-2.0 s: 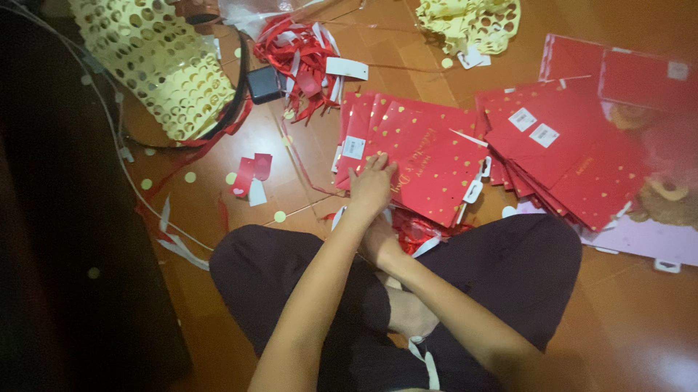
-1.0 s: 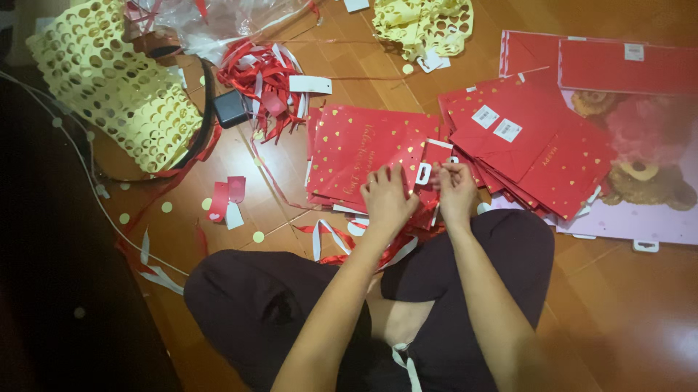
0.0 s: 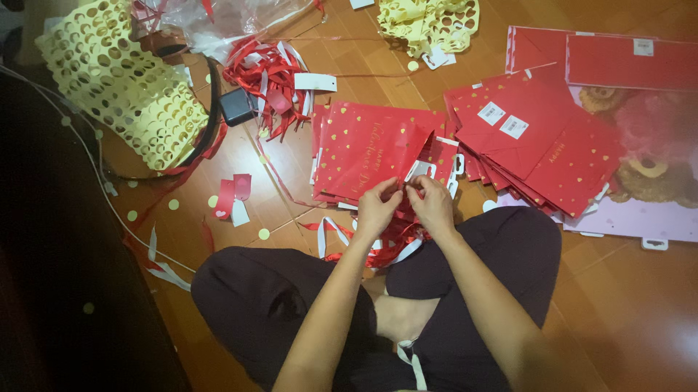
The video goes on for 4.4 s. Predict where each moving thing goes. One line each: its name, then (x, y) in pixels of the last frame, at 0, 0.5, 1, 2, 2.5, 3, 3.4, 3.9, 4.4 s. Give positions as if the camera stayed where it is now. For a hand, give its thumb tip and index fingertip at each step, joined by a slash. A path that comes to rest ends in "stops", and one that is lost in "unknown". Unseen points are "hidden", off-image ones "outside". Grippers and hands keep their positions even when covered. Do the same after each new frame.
bunch of red and white gift tags: (233, 198) (233, 198) (233, 198) (220, 190) (217, 193) (224, 197) (245, 192) (373, 194) (376, 184)
left hand: (400, 191)/(395, 177) (401, 189)/(400, 184) (385, 179)/(381, 176) (236, 213)/(220, 191) (227, 214)/(222, 197) (235, 204)/(229, 194) (263, 199)/(260, 182) (382, 200)/(377, 187) (380, 198)/(379, 181)
right hand: (408, 188)/(414, 183) (415, 186)/(421, 178) (384, 184)/(379, 173) (229, 211)/(208, 185) (234, 204)/(216, 189) (230, 203)/(214, 187) (264, 196)/(244, 171) (391, 204)/(383, 176) (395, 196)/(396, 189)

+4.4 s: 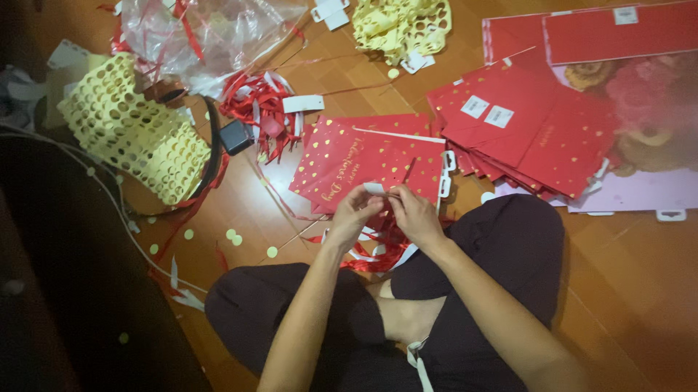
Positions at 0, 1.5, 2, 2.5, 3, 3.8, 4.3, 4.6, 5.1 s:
small red Valentine's gift bag with gold hearts: (354, 169) (354, 169) (354, 169) (354, 169) (354, 169) (354, 169) (368, 172) stops
bunch of red and white gift tags: (373, 191) (371, 192) (379, 187) (376, 189) (382, 192) (385, 188) (382, 186) (352, 180) (327, 174)
red ribbon handle: (393, 197) (389, 208) (399, 203) (400, 196) (401, 200) (401, 194) (399, 195) (389, 190) (372, 181)
left hand: (378, 203)/(376, 187) (384, 196)/(365, 183) (387, 194)/(377, 183) (389, 192)/(392, 185) (393, 195)/(393, 189) (398, 190)/(390, 187) (395, 188)/(392, 187) (370, 176)/(378, 177) (343, 164)/(347, 163)
right hand: (391, 200)/(392, 193) (391, 210)/(391, 204) (410, 196)/(405, 196) (409, 196)/(407, 190) (410, 199)/(408, 191) (404, 197)/(402, 186) (403, 200)/(406, 194) (398, 205)/(400, 198) (401, 199)/(405, 196)

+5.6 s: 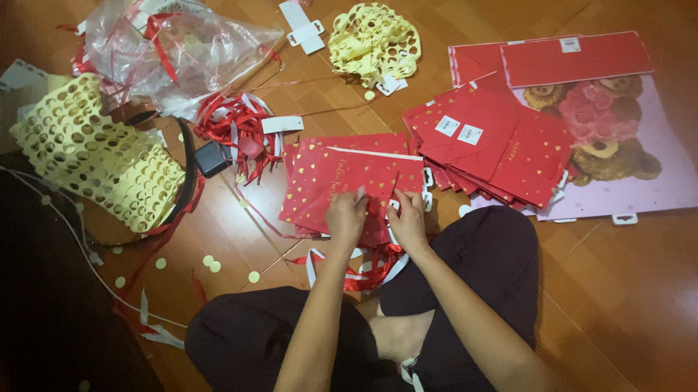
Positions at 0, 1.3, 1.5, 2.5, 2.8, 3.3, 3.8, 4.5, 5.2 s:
small red Valentine's gift bag with gold hearts: (340, 196) (334, 218) (332, 225) (335, 228) (335, 228) (323, 232) (320, 229) (335, 225) (328, 198)
bunch of red and white gift tags: (360, 195) (366, 195) (367, 202) (334, 202) (332, 196) (354, 196) (329, 190) (314, 204) (265, 206)
left hand: (366, 196)/(358, 200) (372, 200)/(364, 202) (373, 201)/(366, 206) (347, 193)/(349, 197) (344, 193)/(338, 196) (363, 205)/(353, 205) (344, 198)/(326, 175) (332, 209)/(320, 180) (293, 191)/(279, 179)
right hand: (389, 208)/(396, 190) (393, 208)/(387, 193) (390, 210)/(382, 197) (382, 215)/(381, 210) (384, 214)/(382, 209) (402, 193)/(401, 195) (377, 221)/(368, 212) (365, 241)/(383, 193) (381, 210)/(362, 195)

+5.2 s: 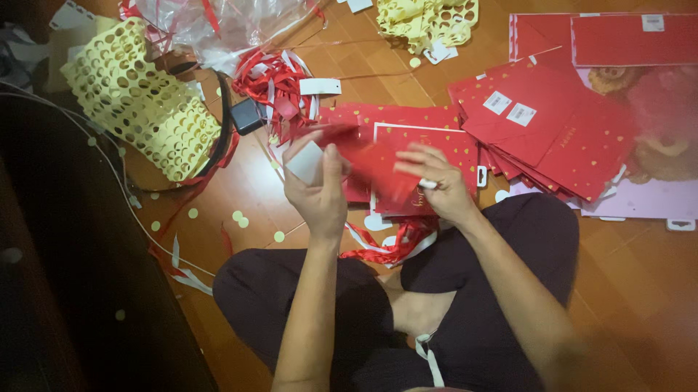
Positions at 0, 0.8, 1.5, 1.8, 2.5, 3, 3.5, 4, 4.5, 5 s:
small red Valentine's gift bag with gold hearts: (369, 163) (376, 162) (368, 154) (368, 154) (379, 165) (377, 171) (377, 170) (378, 172) stops
bunch of red and white gift tags: (305, 163) (375, 169) (360, 170) (350, 171) (371, 182) (385, 189) (402, 194) (392, 189) (351, 180) (379, 174)
red ribbon handle: hidden hidden hidden (368, 189) (436, 209) (410, 204) (412, 204) (409, 202) (390, 182) hidden
left hand: (335, 150)/(322, 136) (381, 168)/(384, 161) (341, 179)/(340, 168) (355, 173)/(355, 160) (426, 203)/(412, 176) (401, 188)/(402, 191) (412, 195)/(410, 189) (405, 184)/(405, 189) (361, 163)/(365, 164) (399, 172)/(400, 162)
right hand: (419, 183)/(402, 165) (376, 233)/(370, 229) (317, 215)/(319, 201) (373, 192)/(367, 189) (449, 181)/(442, 175) (422, 192)/(423, 189) (420, 194)/(424, 195) (421, 190)/(429, 168) (427, 191)/(436, 165) (429, 190)/(431, 176)

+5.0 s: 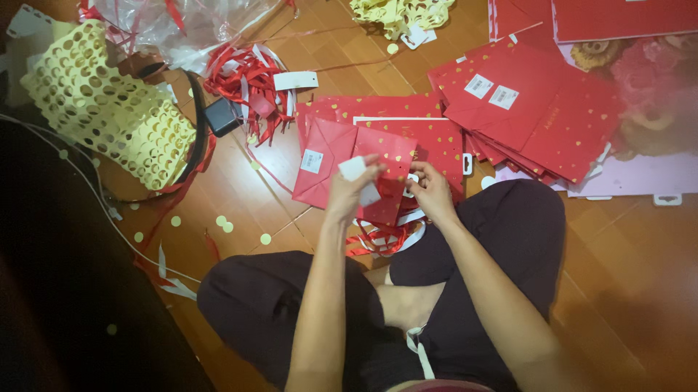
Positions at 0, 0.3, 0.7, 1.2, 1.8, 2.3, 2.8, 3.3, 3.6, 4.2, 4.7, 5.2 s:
small red Valentine's gift bag with gold hearts: (354, 171) (355, 173) (352, 173) (352, 181) (357, 188) (356, 195) (375, 198) (368, 193) (380, 152) (547, 103) (546, 110) (546, 110)
larger red Valentine's gift bag with white rim: (434, 147) (434, 147) (434, 147) (434, 147) (434, 147) (434, 147) (434, 147) (434, 147) (434, 147) (434, 147) (391, 161) (366, 169)
bunch of red and white gift tags: (354, 171) (348, 167) (376, 170) (382, 174) (383, 180) (359, 173) (358, 187) (329, 183) (334, 179) hidden hidden hidden
left hand: (374, 167)/(375, 156) (369, 167)/(372, 163) (390, 171)/(387, 169) (393, 175)/(382, 172) (404, 181)/(385, 181) (373, 173)/(366, 181) (373, 184)/(364, 196) (348, 180)/(347, 190) (352, 168)/(360, 166) (382, 170)/(385, 161) (385, 192)/(394, 166) (372, 194)/(362, 167)
right hand: (409, 182)/(410, 167) (408, 182)/(410, 166) (404, 183)/(404, 164) (410, 181)/(401, 172) (408, 183)/(404, 180) (412, 178)/(405, 180) (393, 210)/(373, 185) (396, 230)/(424, 166) (436, 178)/(457, 156) (519, 139)/(566, 113) (403, 166)/(430, 136) (379, 199)/(376, 167)

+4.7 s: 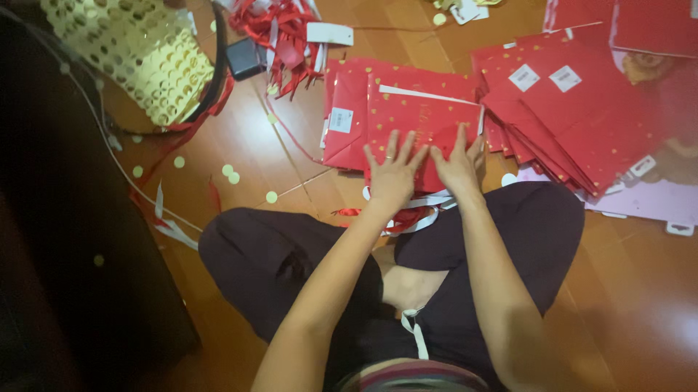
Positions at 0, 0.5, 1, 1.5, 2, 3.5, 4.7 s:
larger red Valentine's gift bag with white rim: (423, 142) (398, 145) (394, 142) (398, 143) (396, 149) stops
red ribbon handle: hidden hidden hidden hidden (419, 167) (405, 171) (412, 171)
left hand: (407, 173)/(422, 147) (395, 173)/(390, 142) (379, 170)/(385, 135) (371, 169)/(378, 135) (403, 155)/(408, 150) (394, 158)/(390, 148) (399, 161)/(394, 150)
right hand: (430, 150)/(465, 122) (401, 180)/(405, 145) (398, 208)/(398, 207) (377, 210)/(379, 203) (429, 171)/(428, 167) (435, 176)/(429, 163) (438, 171)/(431, 169)

